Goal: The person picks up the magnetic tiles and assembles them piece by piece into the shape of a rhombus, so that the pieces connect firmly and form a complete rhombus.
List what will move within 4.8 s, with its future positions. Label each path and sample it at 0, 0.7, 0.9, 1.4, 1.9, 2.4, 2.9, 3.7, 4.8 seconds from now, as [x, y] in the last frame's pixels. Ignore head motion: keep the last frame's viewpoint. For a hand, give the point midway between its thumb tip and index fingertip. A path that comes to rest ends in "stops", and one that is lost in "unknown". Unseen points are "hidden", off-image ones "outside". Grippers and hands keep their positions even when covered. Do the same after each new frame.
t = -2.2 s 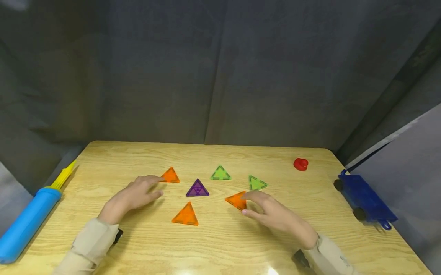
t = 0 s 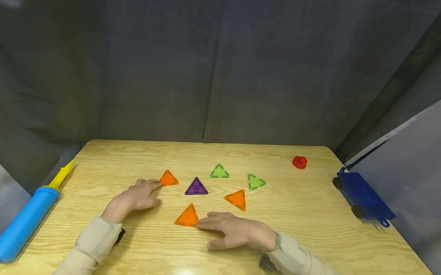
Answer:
orange triangular magnetic tile: [168, 180] [164, 189] [164, 193] [165, 200] [163, 200] [163, 200] [167, 203] [176, 216] [182, 219]
orange triangular magnetic tile: [188, 218] [197, 223] [198, 224] [200, 224] [199, 223] [199, 223] [202, 222] [203, 221] [202, 227]
left hand: [171, 191] [170, 202] [170, 207] [171, 207] [172, 201] [171, 202] [174, 205] [185, 214] [191, 217]
right hand: [208, 232] [217, 239] [219, 240] [215, 223] [210, 215] [209, 217] [210, 221] [213, 214] [209, 213]

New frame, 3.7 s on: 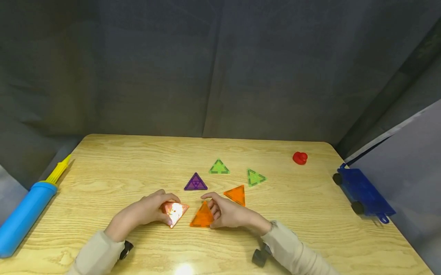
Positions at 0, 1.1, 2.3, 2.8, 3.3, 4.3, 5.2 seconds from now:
orange triangular magnetic tile: [203, 217] [201, 223] [193, 220] stops
purple triangular magnetic tile: [196, 183] [196, 183] [196, 183] [196, 183] [196, 183] [201, 196] [201, 199]
right hand: [213, 210] [208, 209] [206, 216] [207, 196] [205, 194] [211, 203] [209, 197]

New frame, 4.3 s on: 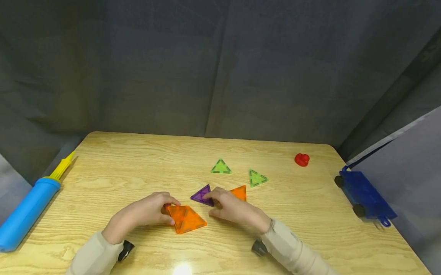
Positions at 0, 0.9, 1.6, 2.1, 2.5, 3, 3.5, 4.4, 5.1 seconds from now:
orange triangular magnetic tile: [178, 216] [179, 216] [179, 216] [180, 215] [180, 214] [184, 208] [187, 207] stops
purple triangular magnetic tile: [203, 196] [203, 198] [205, 200] [204, 204] [204, 204] [203, 201] [202, 202] [198, 203] [198, 203]
left hand: [186, 212] [187, 213] [187, 212] [188, 211] [189, 209] [192, 201] [196, 201] stops
right hand: [213, 203] [211, 196] [212, 200] [212, 200] [212, 199] [210, 198] [208, 200] [204, 202] [203, 203]

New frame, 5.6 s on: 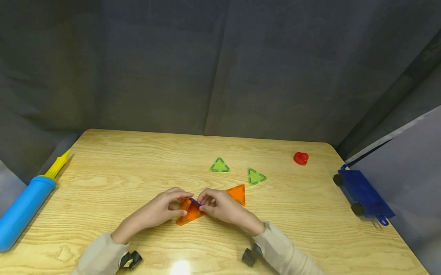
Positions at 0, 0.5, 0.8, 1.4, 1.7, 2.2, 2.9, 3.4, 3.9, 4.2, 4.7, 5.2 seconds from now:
orange triangular magnetic tile: [185, 207] [182, 206] [179, 204] [176, 197] [175, 194] [171, 188] stops
orange triangular magnetic tile: [190, 215] [189, 212] [187, 210] [185, 203] [184, 198] [180, 192] stops
purple triangular magnetic tile: [195, 202] [193, 200] [189, 197] [184, 190] [183, 186] [179, 181] stops
orange triangular magnetic tile: [238, 193] [238, 193] [238, 193] [238, 193] [238, 193] [238, 193] [237, 193] [237, 193] [233, 202] [231, 208] [226, 213] [224, 212]
left hand: [197, 202] [196, 202] [195, 200] [190, 193] [189, 190] [185, 183] [184, 183] [184, 182] [183, 182] [183, 182] [183, 180] [188, 178]
right hand: [206, 204] [204, 201] [201, 201] [206, 199] [217, 198] [230, 200] [240, 203] [240, 209] [238, 220] [237, 226] [233, 234] [233, 229]

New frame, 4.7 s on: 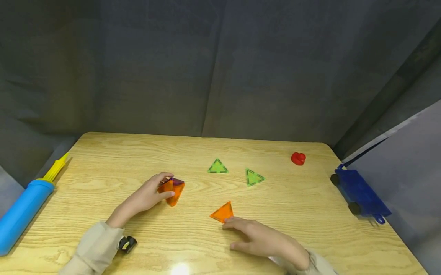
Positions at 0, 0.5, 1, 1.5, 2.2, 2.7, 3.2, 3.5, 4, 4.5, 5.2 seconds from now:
green triangular magnetic tile: [253, 177] [253, 177] [253, 177] [253, 177] [254, 178] [252, 184] [250, 194] [250, 194] [250, 194] [251, 196] [252, 200]
left hand: [182, 182] [186, 179] [201, 183] [218, 203] [220, 218] [220, 220] [221, 220] [224, 212] [231, 208] stops
right hand: [231, 234] [231, 230] [244, 207] [256, 192] [257, 190] [258, 196] [260, 201] [258, 194] [256, 193] [256, 194] [254, 199]

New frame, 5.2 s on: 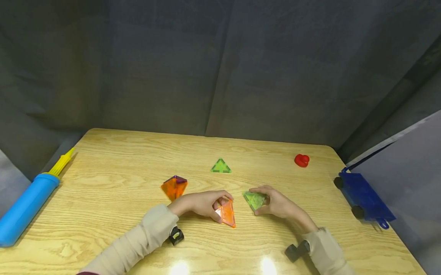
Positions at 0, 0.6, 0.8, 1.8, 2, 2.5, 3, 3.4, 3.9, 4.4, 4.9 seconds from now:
green triangular magnetic tile: [254, 200] [246, 206] [244, 207] [242, 208] [240, 208] [239, 211] [236, 211] stops
right hand: [257, 200] [250, 205] [248, 207] [246, 207] [247, 206] [246, 210] [244, 209] [243, 209] [242, 194] [237, 178] [234, 176]

